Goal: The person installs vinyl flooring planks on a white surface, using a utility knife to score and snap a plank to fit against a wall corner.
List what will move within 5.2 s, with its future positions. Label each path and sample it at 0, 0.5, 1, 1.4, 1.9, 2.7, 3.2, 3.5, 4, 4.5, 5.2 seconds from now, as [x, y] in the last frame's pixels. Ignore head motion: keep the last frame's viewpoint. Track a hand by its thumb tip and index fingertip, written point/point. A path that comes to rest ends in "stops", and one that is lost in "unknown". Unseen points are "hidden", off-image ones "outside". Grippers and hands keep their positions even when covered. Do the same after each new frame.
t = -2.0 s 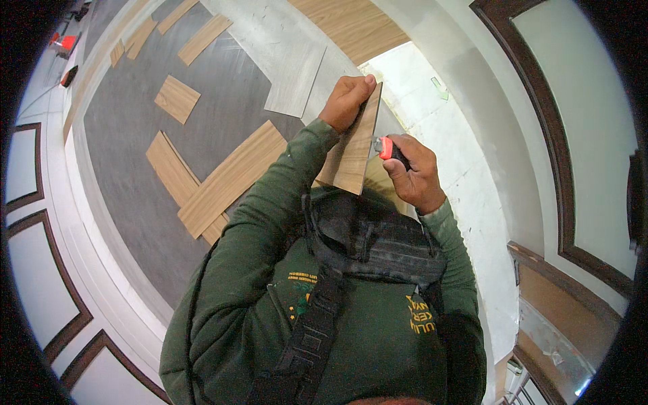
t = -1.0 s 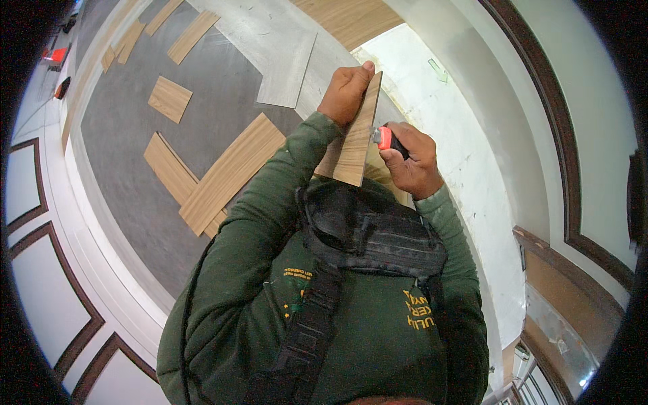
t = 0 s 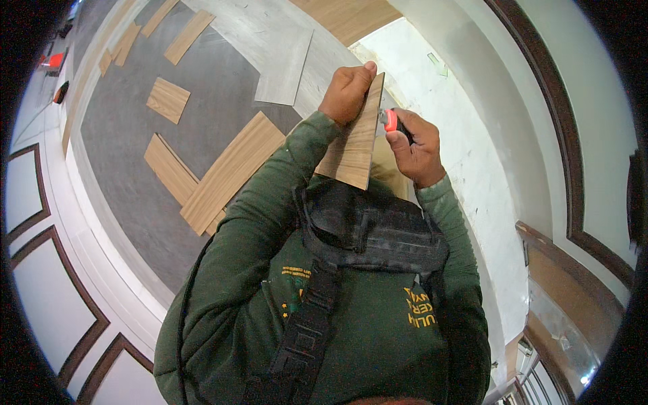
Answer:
wood-grain vinyl plank: [357, 139] [366, 148] [358, 140] [359, 142] [349, 136] [353, 137] [358, 145] [358, 143] [360, 147] [353, 147] [341, 154]
red and black utility knife: [393, 122] [405, 99] [394, 137] [393, 131] [385, 118] [389, 106] [396, 118] [394, 111] [397, 104] [389, 107] [396, 83]
left hand: [370, 63]/[364, 93] [381, 74]/[374, 103] [372, 64]/[364, 94] [373, 67]/[365, 97] [362, 62]/[360, 92] [367, 65]/[369, 93] [365, 70]/[367, 95] [368, 70]/[366, 96] [368, 70]/[367, 98] [364, 71]/[361, 99] [345, 73]/[349, 99]
right hand: [385, 136]/[389, 119] [399, 110]/[398, 100] [385, 150]/[389, 130] [385, 142]/[390, 124] [374, 129]/[382, 113] [380, 112]/[386, 100] [393, 123]/[395, 110] [387, 120]/[390, 108] [389, 111]/[390, 102] [382, 117]/[383, 106] [392, 89]/[387, 87]

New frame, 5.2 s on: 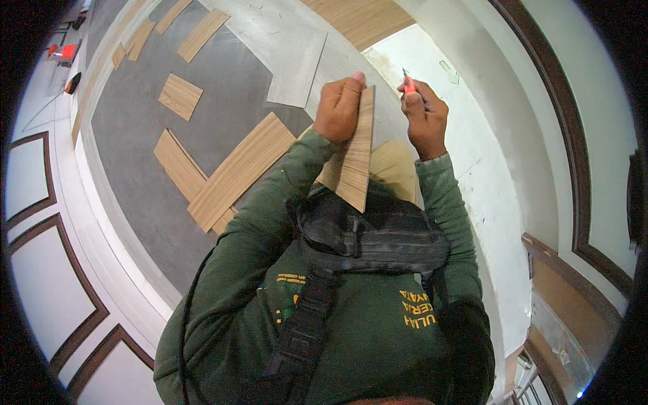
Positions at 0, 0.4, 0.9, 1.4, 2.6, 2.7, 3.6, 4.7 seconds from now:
wood-grain vinyl plank: [352, 155] [310, 127] [287, 97] [335, 138] [311, 143] [303, 146] [310, 149] [322, 155]
red and black utility knife: [409, 87] [390, 132] [401, 150] [407, 114] [340, 175] [326, 178] [326, 160] [337, 111]
left hand: [359, 75]/[361, 101] [269, 65]/[287, 83] [211, 76]/[227, 63] [276, 97]/[270, 99] [304, 68]/[309, 84] [293, 74]/[298, 79] [290, 70]/[300, 93] [307, 73]/[314, 94]
right hand: [404, 93]/[400, 90] [381, 142]/[381, 132] [376, 162]/[383, 141] [378, 114]/[386, 121] [333, 196]/[332, 167] [321, 199]/[323, 170] [318, 184]/[324, 160] [328, 128]/[334, 121]

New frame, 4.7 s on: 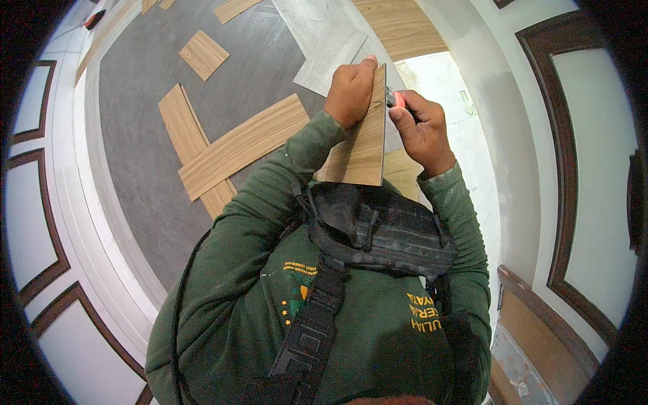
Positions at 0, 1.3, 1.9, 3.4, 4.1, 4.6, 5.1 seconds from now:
red and black utility knife: [398, 101] [398, 125] [401, 98] [402, 109] [402, 75] [406, 88] [396, 87]
left hand: [375, 60]/[368, 82] [376, 64]/[373, 83] [375, 64]/[374, 84] [386, 75]/[378, 83] [388, 75]/[381, 80] [375, 70]/[372, 74] [376, 69]/[375, 81]
right hand: [388, 113]/[390, 109] [390, 136]/[392, 124] [392, 108]/[393, 105] [395, 118]/[397, 114] [393, 80]/[398, 84] [402, 92]/[395, 96] [389, 94]/[392, 97]

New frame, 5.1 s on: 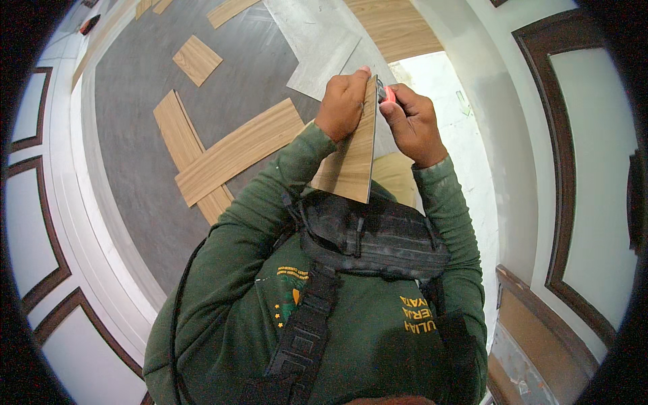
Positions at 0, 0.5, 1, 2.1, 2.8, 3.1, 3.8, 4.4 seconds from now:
wood-grain vinyl plank: [351, 150] [343, 140] [349, 135] [345, 129] [346, 132] [347, 132] [350, 130] [353, 127]
red and black utility knife: [388, 95] [403, 87] [382, 133] [373, 128] [374, 145] [377, 149] [381, 154] [387, 155]
left hand: [367, 76]/[367, 88] [352, 76]/[353, 72] [357, 68]/[358, 75] [358, 69]/[354, 71] [363, 69]/[361, 79] [366, 70]/[361, 78] stops
right hand: [380, 104]/[384, 105] [401, 91]/[392, 99] [383, 113]/[377, 131] [375, 112]/[372, 135] [374, 126]/[374, 150] [377, 130]/[376, 155] [378, 136]/[382, 159] [383, 138]/[386, 162]

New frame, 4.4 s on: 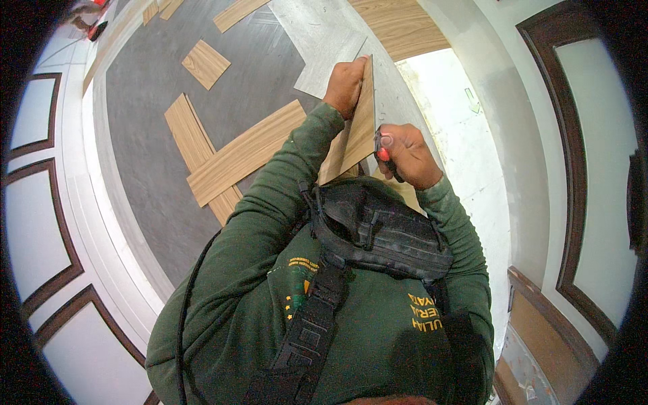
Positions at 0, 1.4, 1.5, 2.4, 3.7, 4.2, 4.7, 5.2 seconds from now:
wood-grain vinyl plank: [355, 127] [400, 74] [405, 71] [477, 119] [430, 72] [431, 71] [426, 59] [421, 51]
red and black utility knife: [384, 154] [422, 217] stops
left hand: [368, 65]/[367, 77] [440, 84]/[418, 86] [442, 102]/[420, 101] [373, 107]/[372, 104] [376, 75]/[370, 65] stops
right hand: [381, 137]/[386, 161] [431, 198]/[438, 199] [441, 172]/[440, 171] [487, 144]/[487, 145] [450, 89]/[447, 92] [442, 85]/[453, 93] [421, 78]/[441, 73] [401, 75]/[410, 63]

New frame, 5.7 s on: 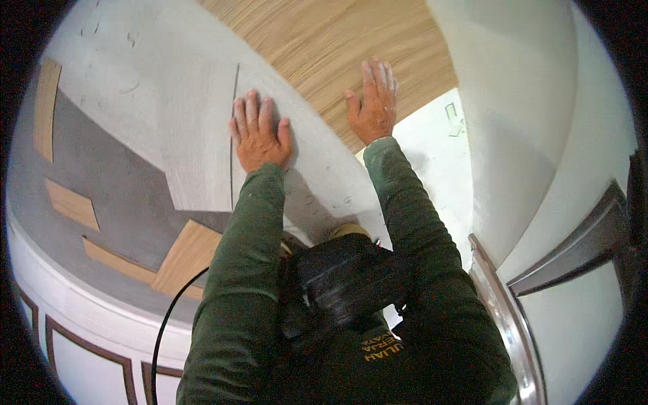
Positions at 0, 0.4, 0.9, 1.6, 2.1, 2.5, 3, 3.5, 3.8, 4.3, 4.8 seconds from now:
wood-grain vinyl plank: [393, 86] [397, 94] [399, 95] [392, 89] [398, 101] stops
left hand: [286, 120]/[267, 97] [280, 120]/[262, 98] [279, 122]/[260, 100] [292, 113]/[269, 89] [295, 109]/[271, 82] [300, 109]/[277, 80] unknown
right hand: [352, 91]/[369, 64] [410, 67]/[435, 51] [409, 68]/[431, 52] [349, 90]/[376, 71] [352, 82]/[363, 62] [379, 79]/[394, 62] [356, 71]/[360, 48] [395, 101]/[410, 85] [387, 136]/[410, 123] [363, 144]/[385, 130] [349, 143]/[381, 126]

